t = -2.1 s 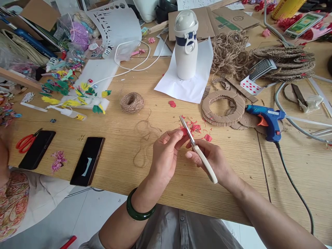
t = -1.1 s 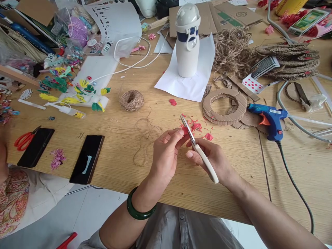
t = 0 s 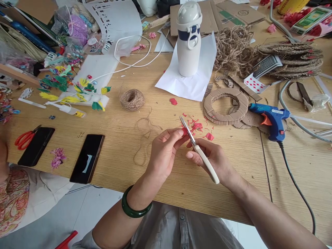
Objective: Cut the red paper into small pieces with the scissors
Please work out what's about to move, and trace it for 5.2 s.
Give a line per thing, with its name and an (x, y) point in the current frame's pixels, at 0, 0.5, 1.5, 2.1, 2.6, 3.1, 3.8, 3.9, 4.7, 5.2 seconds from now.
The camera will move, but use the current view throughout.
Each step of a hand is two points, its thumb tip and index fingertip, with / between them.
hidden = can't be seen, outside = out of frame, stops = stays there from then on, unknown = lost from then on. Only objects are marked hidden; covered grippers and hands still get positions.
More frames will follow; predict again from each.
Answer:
white-handled scissors: (196, 146) (195, 146) (195, 146) (195, 146) (194, 146) (194, 146) (194, 147) (193, 147) (206, 139) (206, 140)
small red paper piece: (185, 131) (184, 131) (183, 129) (181, 129) (181, 129) (181, 129) (181, 130) (181, 131) (190, 148) (189, 149)
left hand: (184, 130)/(183, 133) (183, 131)/(183, 132) (185, 132)/(185, 133) (184, 131)/(183, 133) (181, 130)/(182, 131) (182, 130)/(182, 132) (181, 131)/(183, 133) (181, 130)/(183, 132) (192, 147)/(191, 149) (188, 143)/(191, 148)
right hand: (183, 154)/(190, 153) (182, 155)/(189, 153) (182, 154)/(189, 153) (182, 154)/(189, 153) (182, 155)/(189, 154) (181, 156)/(188, 154) (181, 156)/(189, 155) (181, 156)/(188, 155) (190, 145)/(196, 139) (190, 147)/(195, 139)

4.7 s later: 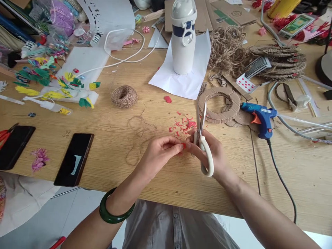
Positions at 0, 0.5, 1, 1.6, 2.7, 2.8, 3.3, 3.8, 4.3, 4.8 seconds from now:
white-handled scissors: (200, 137) (200, 138) (202, 137) (188, 147) (186, 150) (187, 149) (194, 137) (191, 142) (190, 142) (243, 116)
small red paper piece: (184, 146) (184, 147) (185, 144) (174, 135) (170, 141) (170, 139) (165, 106) (167, 97) stops
left hand: (186, 145)/(185, 148) (183, 141)/(185, 146) (188, 143)/(186, 145) (175, 135)/(176, 136) (172, 140)/(169, 142) (172, 139)/(169, 141) (167, 104)/(165, 107) (166, 96)/(165, 100) (164, 97)/(165, 101) (198, 132)/(200, 130)
right hand: (185, 143)/(190, 137) (184, 145)/(189, 137) (186, 142)/(191, 137) (175, 159)/(180, 152) (176, 167)/(183, 159) (176, 165)/(181, 157) (183, 145)/(187, 146) (178, 151)/(184, 148) (178, 151)/(183, 149) (236, 111)/(224, 117)

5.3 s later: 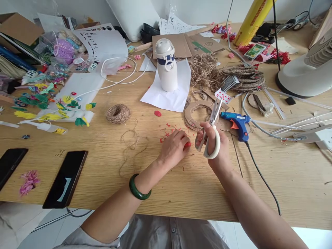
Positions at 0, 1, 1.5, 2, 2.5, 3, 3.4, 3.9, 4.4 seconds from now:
white-handled scissors: (212, 127) (193, 137) (196, 137) (195, 135) (192, 137) (185, 139) (188, 136) (188, 137) (185, 140)
small red paper piece: (188, 145) (180, 143) (184, 144) (181, 142) (181, 143) (172, 135) (178, 139) (180, 140) (170, 136)
left hand: (189, 143)/(189, 144) (179, 142)/(179, 144) (182, 142)/(181, 143) (173, 136)/(176, 138) (180, 143)/(180, 146) (169, 134)/(170, 137) (175, 140)/(176, 142) (178, 144)/(180, 145) (169, 136)/(169, 136)
right hand: (204, 122)/(200, 128) (178, 142)/(185, 136) (180, 142)/(186, 136) (182, 140)/(186, 135) (178, 142)/(184, 136) (181, 143)/(178, 146) (183, 138)/(181, 144) (181, 138)/(181, 142) (177, 143)/(181, 145)

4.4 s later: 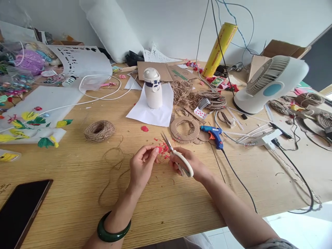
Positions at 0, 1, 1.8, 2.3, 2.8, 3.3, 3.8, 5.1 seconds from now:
white-handled scissors: (173, 152) (173, 153) (181, 143) (178, 136) (176, 143) (170, 150) (173, 149) (165, 159)
small red paper piece: (159, 149) (154, 148) (161, 150) (161, 150) (162, 151) (162, 153) (168, 157) (155, 147)
left hand: (158, 149)/(157, 150) (152, 147)/(152, 148) (158, 149)/(158, 150) (160, 150)/(159, 143) (162, 151)/(162, 151) (162, 151)/(161, 154) (169, 157)/(168, 158) (154, 148)/(155, 151)
right hand: (167, 155)/(170, 157) (178, 157)/(176, 156) (183, 147)/(181, 144) (179, 142)/(172, 137) (169, 151)/(173, 141) (166, 157)/(169, 149) (166, 159)/(171, 147) (157, 172)/(159, 162)

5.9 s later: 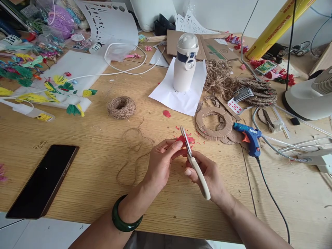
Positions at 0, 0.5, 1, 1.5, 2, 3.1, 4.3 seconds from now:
left hand: (182, 141)/(181, 145) (181, 141)/(181, 143) (179, 140)/(180, 143) (177, 139)/(179, 143) (179, 139)/(180, 142) (179, 139)/(180, 143) (176, 137)/(175, 141)

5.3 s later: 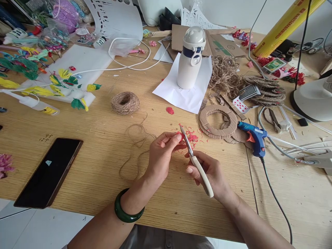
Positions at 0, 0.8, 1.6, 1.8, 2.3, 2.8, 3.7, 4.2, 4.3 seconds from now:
white-handled scissors: (192, 156) (192, 156) (208, 146) (209, 145) (202, 149) (196, 154) stops
small red paper piece: (181, 136) (180, 135) (197, 159) (194, 155) (187, 140) (185, 138) stops
left hand: (182, 134)/(180, 137) (182, 134)/(179, 137) (202, 159)/(197, 160) (198, 151)/(196, 154) (188, 140)/(187, 142) (186, 138)/(185, 142) stops
right hand: (183, 168)/(186, 161) (181, 168)/(186, 161) (196, 155)/(198, 145) (197, 154)/(199, 145) (193, 159)/(194, 153) (184, 170)/(188, 157) (185, 168)/(187, 157) (184, 168)/(188, 160) (183, 167)/(188, 161)

